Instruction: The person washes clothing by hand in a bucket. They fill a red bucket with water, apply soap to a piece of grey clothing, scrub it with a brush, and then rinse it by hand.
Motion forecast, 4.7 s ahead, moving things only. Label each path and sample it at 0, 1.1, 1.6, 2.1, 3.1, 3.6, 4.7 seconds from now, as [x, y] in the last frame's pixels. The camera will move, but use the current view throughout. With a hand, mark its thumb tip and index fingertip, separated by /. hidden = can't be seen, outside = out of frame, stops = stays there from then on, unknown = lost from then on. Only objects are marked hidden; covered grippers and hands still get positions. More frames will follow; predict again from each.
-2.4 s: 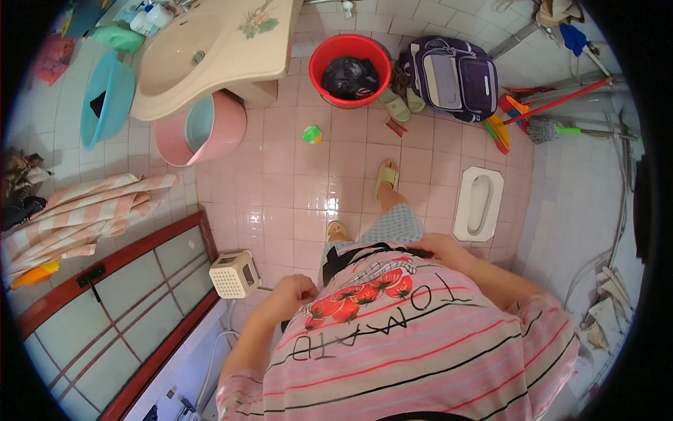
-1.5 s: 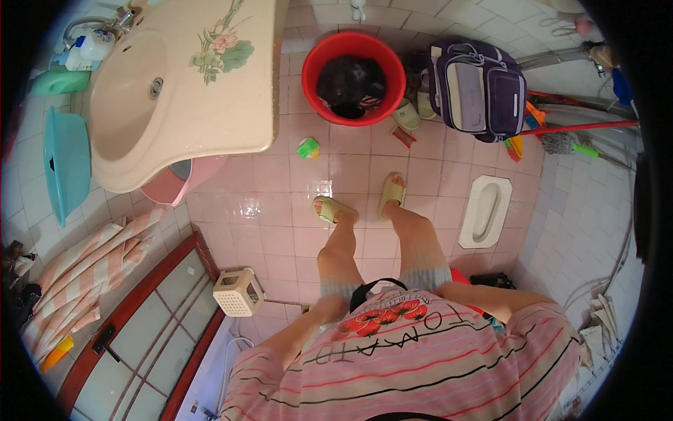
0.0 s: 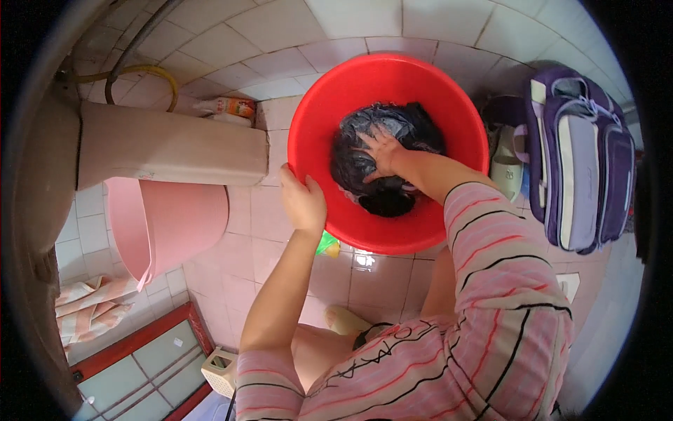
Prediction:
red plastic bucket: [387, 154] [390, 135] stops
left hand: [305, 175]/[290, 163] [307, 154]/[296, 150] [307, 156]/[295, 153] [314, 174]/[303, 171] stops
right hand: [368, 183]/[355, 148] outside outside outside outside outside outside

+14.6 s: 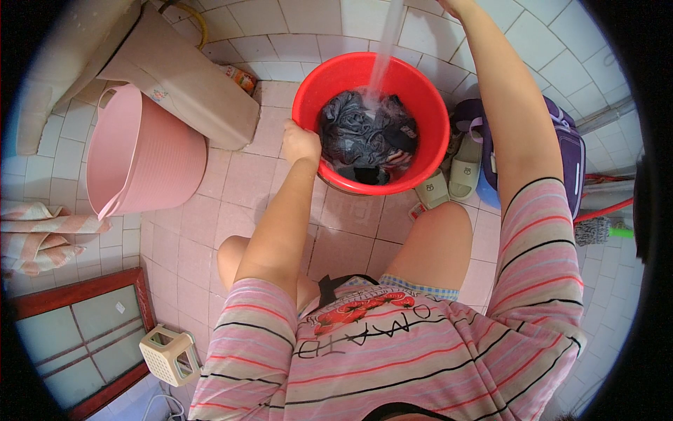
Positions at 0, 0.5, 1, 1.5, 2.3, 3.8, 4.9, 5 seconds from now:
red plastic bucket: [371, 123] [370, 123] [375, 123] [371, 124] [367, 123] [370, 171] stops
dark grey shorts: [351, 132] [351, 132] [351, 132] [349, 123] [351, 127] [395, 259] [376, 261] [369, 262]
left hand: [305, 130]/[295, 128] [302, 129]/[294, 128] [307, 129]/[297, 125] [302, 133]/[292, 129] [302, 132]/[292, 127] [363, 259]/[370, 241] [328, 289]/[332, 280] [322, 299]/[325, 291]
right hand: outside outside outside [337, 153]/[333, 122] [347, 153]/[349, 145] [423, 253]/[422, 243] [401, 309]/[400, 307] [393, 301]/[394, 297]

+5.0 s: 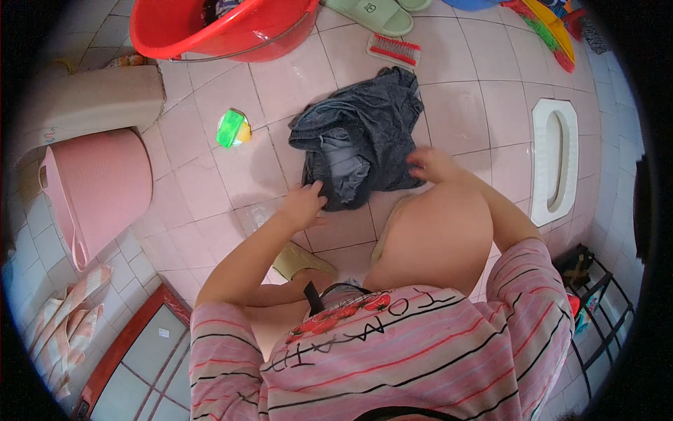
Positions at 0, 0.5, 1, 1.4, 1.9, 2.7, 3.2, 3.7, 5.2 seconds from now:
dark grey shorts: [357, 137] [364, 145] [362, 144] [364, 149] [357, 101] [389, 153] [373, 147] [361, 131] [346, 146]
left hand: [323, 210]/[321, 199] [328, 175]/[315, 174] [308, 182]/[298, 172] [266, 127]/[299, 125] [188, 119]/[192, 79] [362, 231]/[359, 224] [329, 190]/[332, 153] [380, 204]/[394, 185] [329, 203]/[315, 170]
right hand: [414, 172]/[412, 166] [324, 140]/[313, 133] [371, 86]/[356, 77] [423, 138]/[408, 128] [553, 60]/[535, 41] [485, 211]/[479, 195] [393, 131]/[393, 98] [372, 110]/[352, 90] [239, 140]/[225, 142]

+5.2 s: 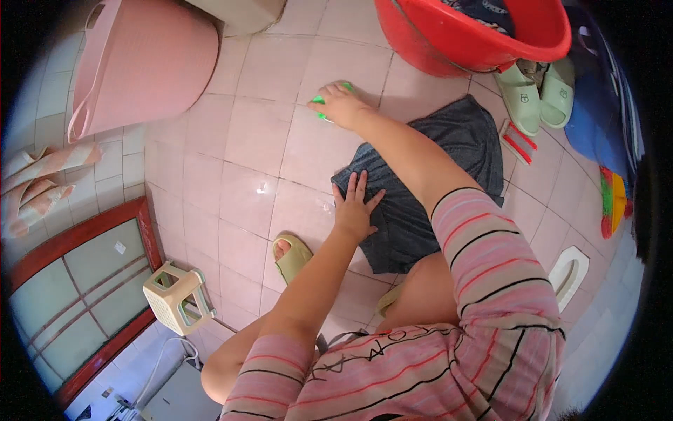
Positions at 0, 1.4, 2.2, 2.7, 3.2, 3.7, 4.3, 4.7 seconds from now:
green soap bar: [330, 100] [488, 158] [495, 197] [498, 228] [466, 217] [395, 210] [354, 118] [339, 103]
left hand: [377, 228]/[385, 191] [359, 232]/[376, 201] [369, 251]/[386, 219] [361, 237]/[384, 209] [352, 263]/[382, 244] [356, 277]/[377, 255] [365, 231]/[376, 198] [356, 238]/[373, 203]
right hand: [330, 111]/[313, 103] [472, 160]/[478, 150] [470, 198]/[474, 194] [484, 221]/[491, 216] [451, 220]/[454, 213] [394, 209]/[392, 200] [363, 129]/[346, 111] [468, 129]/[474, 116]

